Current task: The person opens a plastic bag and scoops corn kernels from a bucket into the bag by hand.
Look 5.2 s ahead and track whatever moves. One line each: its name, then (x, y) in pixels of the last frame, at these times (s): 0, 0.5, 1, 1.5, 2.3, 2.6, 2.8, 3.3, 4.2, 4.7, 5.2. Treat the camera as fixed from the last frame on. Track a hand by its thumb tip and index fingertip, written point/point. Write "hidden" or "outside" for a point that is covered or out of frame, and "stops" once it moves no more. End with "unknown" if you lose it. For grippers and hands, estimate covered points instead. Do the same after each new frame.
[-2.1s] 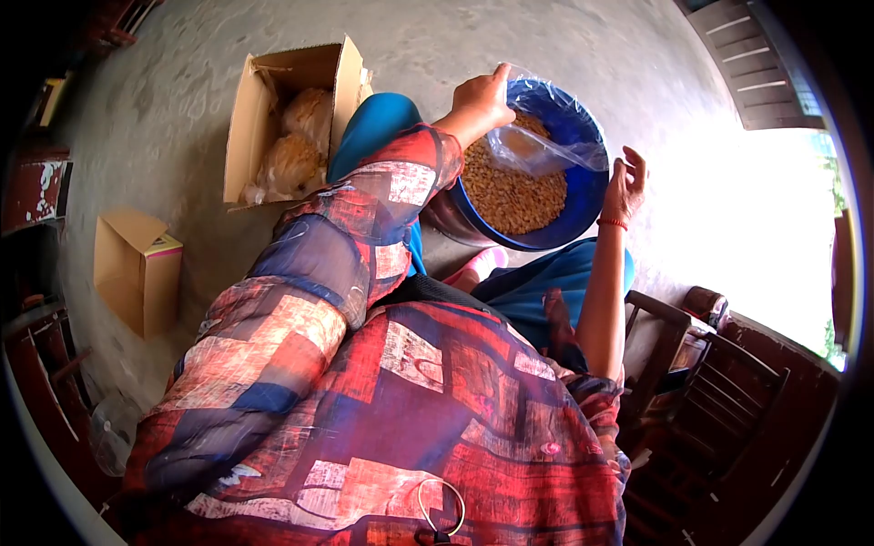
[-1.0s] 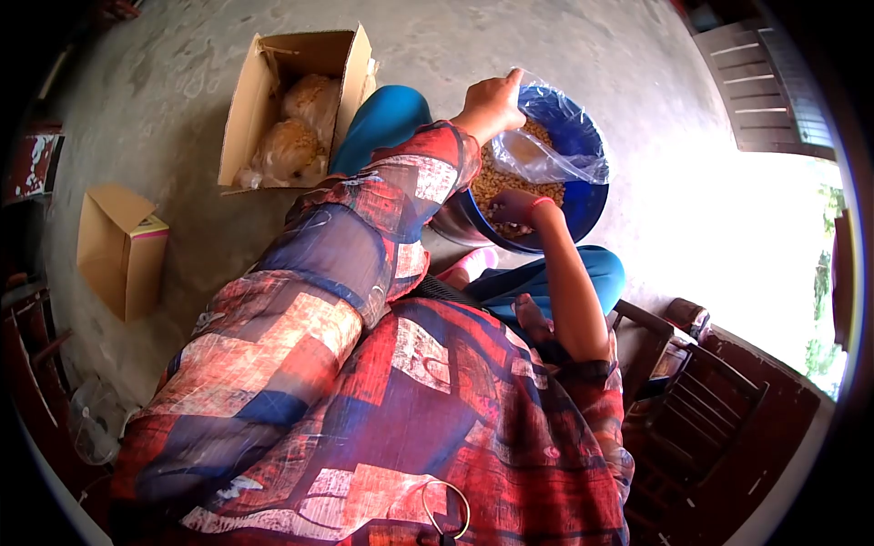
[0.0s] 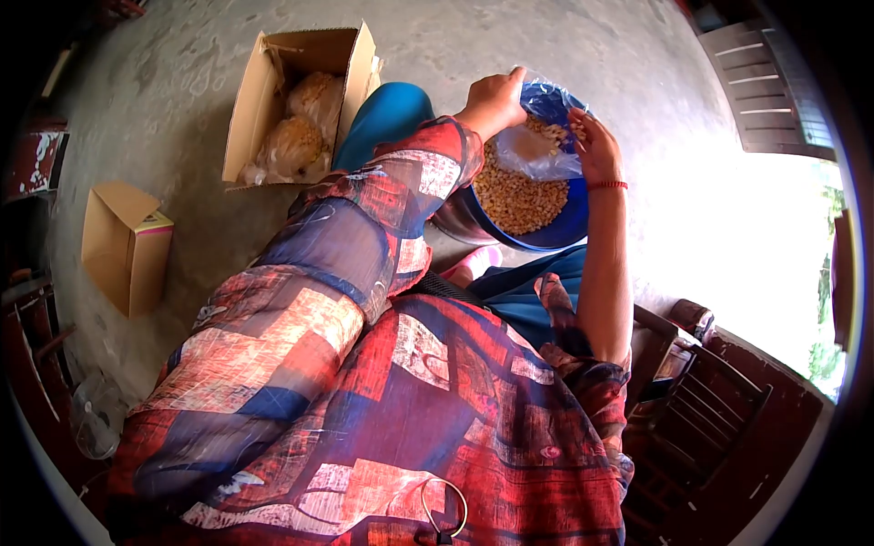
left hand: (520, 113)/(521, 75) (519, 112)/(520, 76) (519, 113)/(520, 78) (518, 112)/(520, 79) (522, 111)/(520, 78) (514, 102)/(527, 65) stops
right hand: (582, 118)/(575, 109) (548, 155)/(556, 139) (552, 153)/(545, 154) (563, 183)/(555, 163) (539, 209)/(530, 208) (539, 209)/(531, 208) (538, 209)/(532, 207) (535, 210)/(529, 205) (516, 211)/(511, 202) (482, 199)/(470, 188) (485, 214)/(485, 213)

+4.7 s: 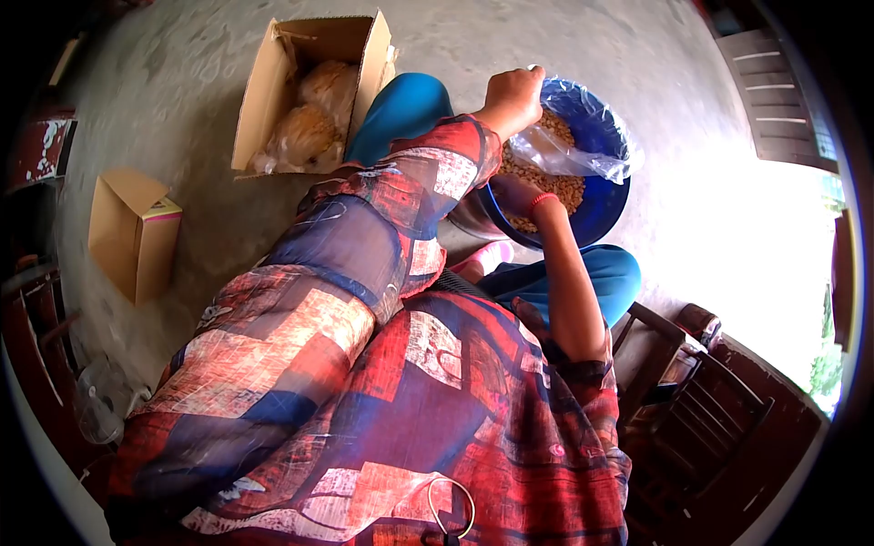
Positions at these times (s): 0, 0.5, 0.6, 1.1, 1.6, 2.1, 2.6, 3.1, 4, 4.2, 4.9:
left hand: (529, 95)/(531, 84) (531, 99)/(532, 83) (532, 99)/(533, 82) (530, 97)/(534, 82) (532, 100)/(532, 81) (532, 99)/(533, 80) (530, 100)/(534, 79) (530, 98)/(534, 82) (543, 105)/(549, 67) (541, 104)/(550, 69) (536, 101)/(546, 75)
right hand: (497, 196)/(485, 184) (500, 211)/(499, 210) (503, 211)/(501, 210) (520, 213)/(520, 213) (519, 210)/(522, 214) (519, 209)/(517, 211) (536, 197)/(527, 195) (615, 130)/(608, 113) (617, 179)/(626, 167) (617, 185)/(624, 174) (618, 189)/(626, 175)

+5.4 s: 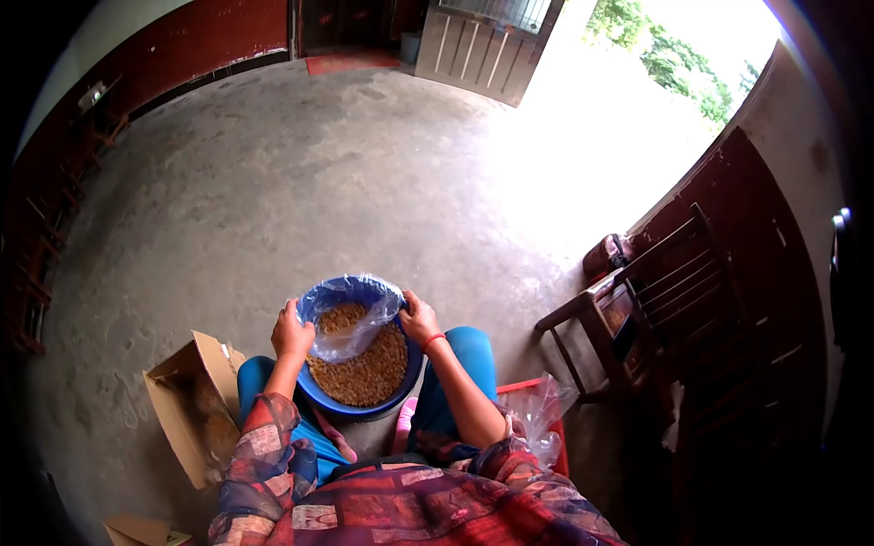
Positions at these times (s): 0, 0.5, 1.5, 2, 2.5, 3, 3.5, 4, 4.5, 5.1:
right hand: (402, 308)/(401, 293) (401, 308)/(401, 294) (400, 308)/(401, 294) (401, 308)/(401, 292) (401, 308)/(401, 293) (403, 307)/(402, 295) (410, 319)/(407, 293) (403, 330)/(394, 307) (402, 332)/(394, 316) (403, 332)/(394, 317)

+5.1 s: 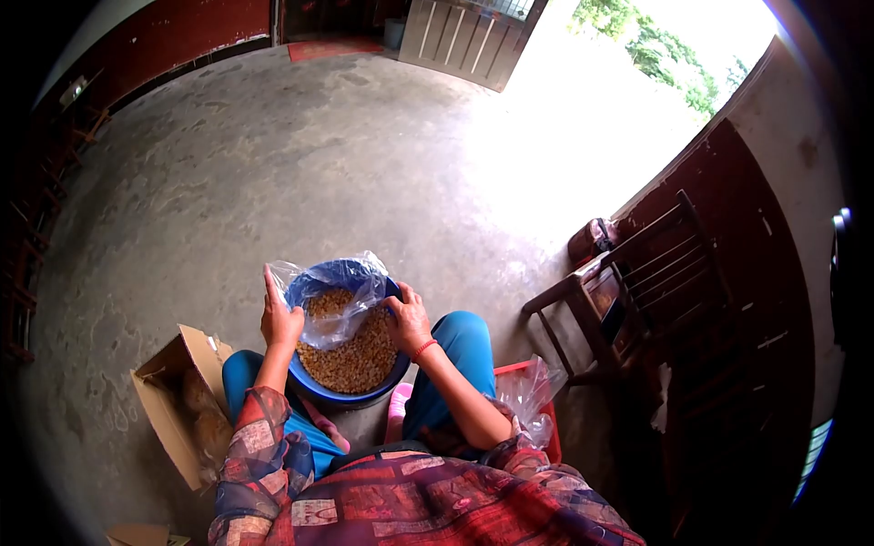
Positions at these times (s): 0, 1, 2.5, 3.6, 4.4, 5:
left hand: (293, 306)/(263, 266) (293, 310)/(285, 287) stops
right hand: (394, 317)/(385, 302) (394, 318)/(387, 307) (372, 365)/(375, 361) (346, 383)/(346, 383) (327, 319)/(326, 328) (354, 317)/(349, 295)

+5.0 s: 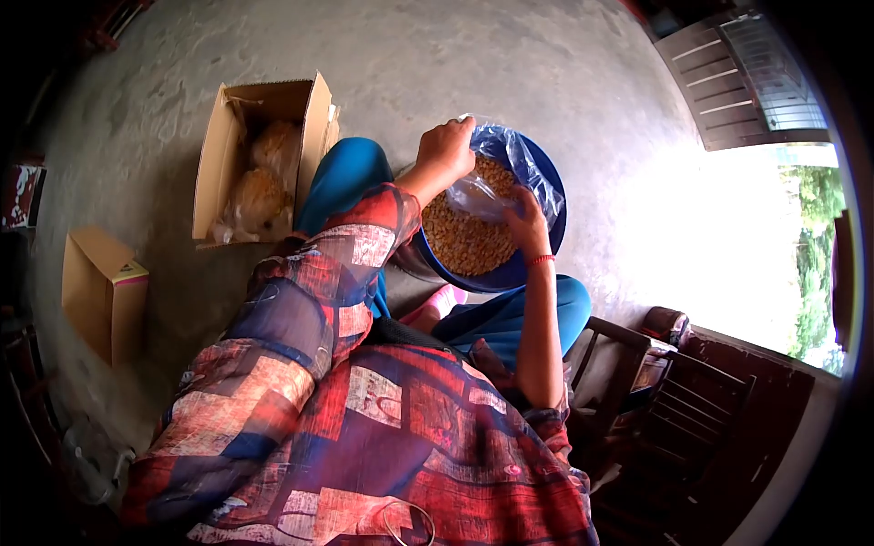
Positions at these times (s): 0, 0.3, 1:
right hand: (507, 208)/(518, 186) (537, 207)/(562, 177) (441, 245)/(436, 234)

